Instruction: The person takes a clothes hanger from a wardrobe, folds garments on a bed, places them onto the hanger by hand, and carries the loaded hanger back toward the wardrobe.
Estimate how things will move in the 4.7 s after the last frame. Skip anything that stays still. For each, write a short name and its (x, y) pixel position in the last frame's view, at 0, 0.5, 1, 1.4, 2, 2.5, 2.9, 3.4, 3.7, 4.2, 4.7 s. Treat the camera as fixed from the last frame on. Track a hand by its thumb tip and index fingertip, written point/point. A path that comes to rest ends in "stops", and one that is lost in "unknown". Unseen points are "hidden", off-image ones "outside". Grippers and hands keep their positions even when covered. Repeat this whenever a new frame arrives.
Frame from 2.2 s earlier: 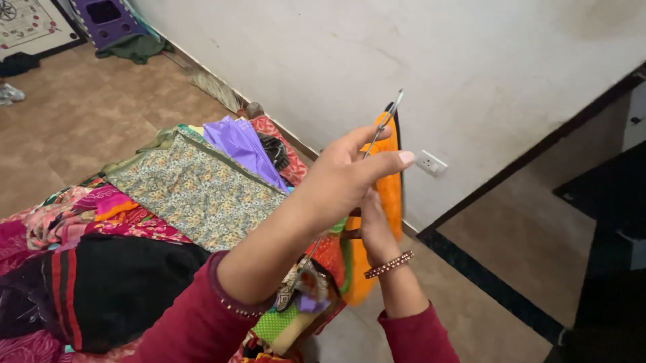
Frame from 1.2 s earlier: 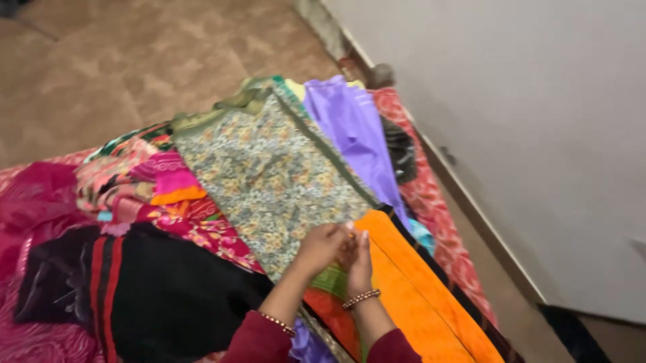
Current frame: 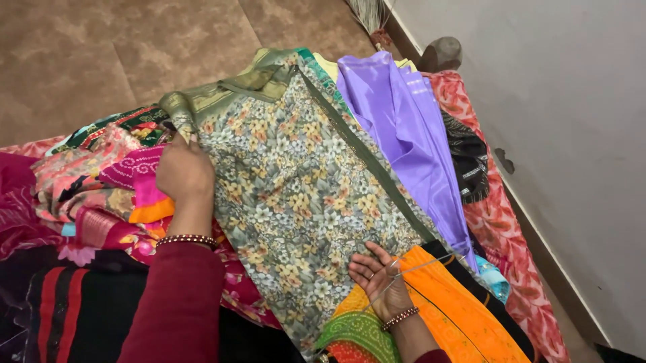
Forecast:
metal wire hanger: (402, 273) (398, 271) (400, 281) (377, 289) (361, 278) (346, 267) (362, 265) (363, 273) (370, 291) (358, 300) (380, 317)
orange and green sari: (444, 313) (442, 307) (440, 319) (463, 348) outside outside outside hidden hidden hidden hidden
green floral sari: (298, 192) (294, 193) (321, 215) (348, 245) (332, 242) outside outside outside stops
left hand: (194, 141)/(184, 145) (191, 156)/(186, 160) (322, 294)/(331, 288) (357, 307)/(355, 277) (371, 294)/(366, 287) (336, 284)/(333, 286) (346, 285)/(345, 288) (355, 290)/(356, 293) (371, 308)/(372, 305) (348, 322)/(341, 314) (371, 342)/(370, 337)
right hand: (395, 261)/(368, 244) (397, 258)/(365, 243) (407, 261)/(369, 251) (379, 258)/(366, 252) (357, 264)/(356, 256) outside outside outside outside outside/(490, 359) outside

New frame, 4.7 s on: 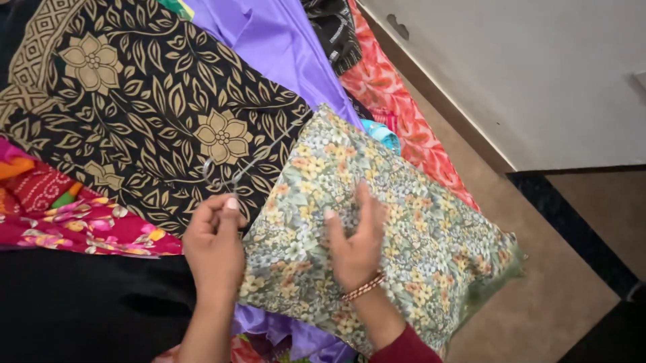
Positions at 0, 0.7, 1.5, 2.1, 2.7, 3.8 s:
metal wire hanger: (237, 179) (330, 224) (336, 208) (335, 203) (335, 201) (313, 214)
black and gold leaf-print sari: (161, 111) (161, 111) (164, 129) (160, 124) (166, 121) (242, 174)
left hand: (233, 202)/(237, 201) (194, 204)/(183, 197) (72, 133)/(63, 150) (5, 134)/(5, 137) (63, 106)/(42, 111) (265, 222)/(265, 208)
right hand: (329, 216)/(357, 185) (303, 204)/(292, 190) (312, 196)/(296, 194) (314, 192)/(296, 193) (314, 188)/(295, 191) (308, 191)/(304, 192)

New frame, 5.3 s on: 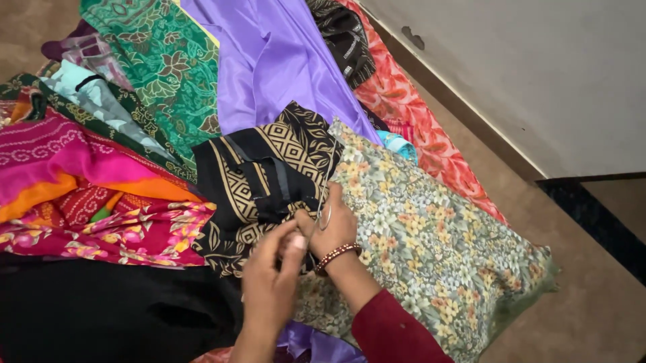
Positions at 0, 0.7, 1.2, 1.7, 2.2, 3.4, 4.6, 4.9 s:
metal wire hanger: (319, 222) (258, 194) (260, 196) (273, 204) (332, 280) hidden hidden hidden
black and gold leaf-print sari: (268, 187) (393, 221) (384, 234) (387, 227) (387, 227) outside outside hidden
left hand: (308, 242)/(292, 219) (253, 211)/(261, 208) (255, 213)/(262, 210) (269, 224)/(277, 221) (339, 292)/(340, 301) unknown
right hand: (301, 212)/(330, 184) (470, 283)/(474, 276) (477, 279)/(516, 285) (362, 281)/(392, 243) (370, 306)/(384, 252) unknown

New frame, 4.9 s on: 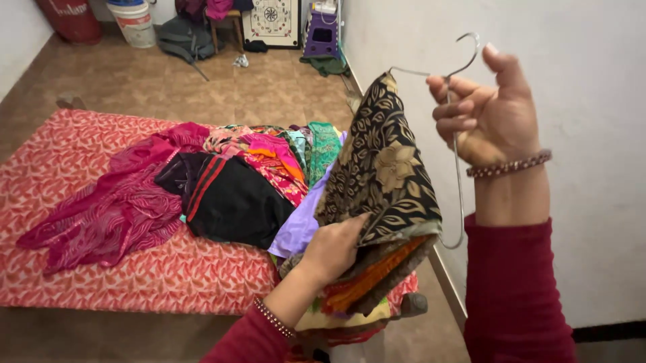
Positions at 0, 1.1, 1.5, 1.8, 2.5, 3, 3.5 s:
metal wire hanger: (449, 91) (415, 80) (387, 103) (382, 135) (274, 200) (135, 291) outside
orange and green sari: (373, 277) (342, 282) (349, 294) hidden hidden hidden hidden
green floral sari: (404, 234) (366, 233) (353, 252) (380, 277) hidden hidden hidden
black and gold leaf-print sari: (378, 171) (345, 182) (332, 193) (342, 215) (257, 269) (194, 274) outside
left hand: (350, 241)/(364, 213) (306, 275)/(307, 245) (325, 289)/(319, 255) (330, 239)/(323, 213) (263, 218)/(253, 223) (165, 314)/(170, 323) outside
right hand: (489, 48)/(442, 79) (472, 23)/(421, 64) (427, 59)/(391, 90) (414, 87)/(377, 117) (286, 190)/(272, 205) (56, 255)/(68, 280) outside

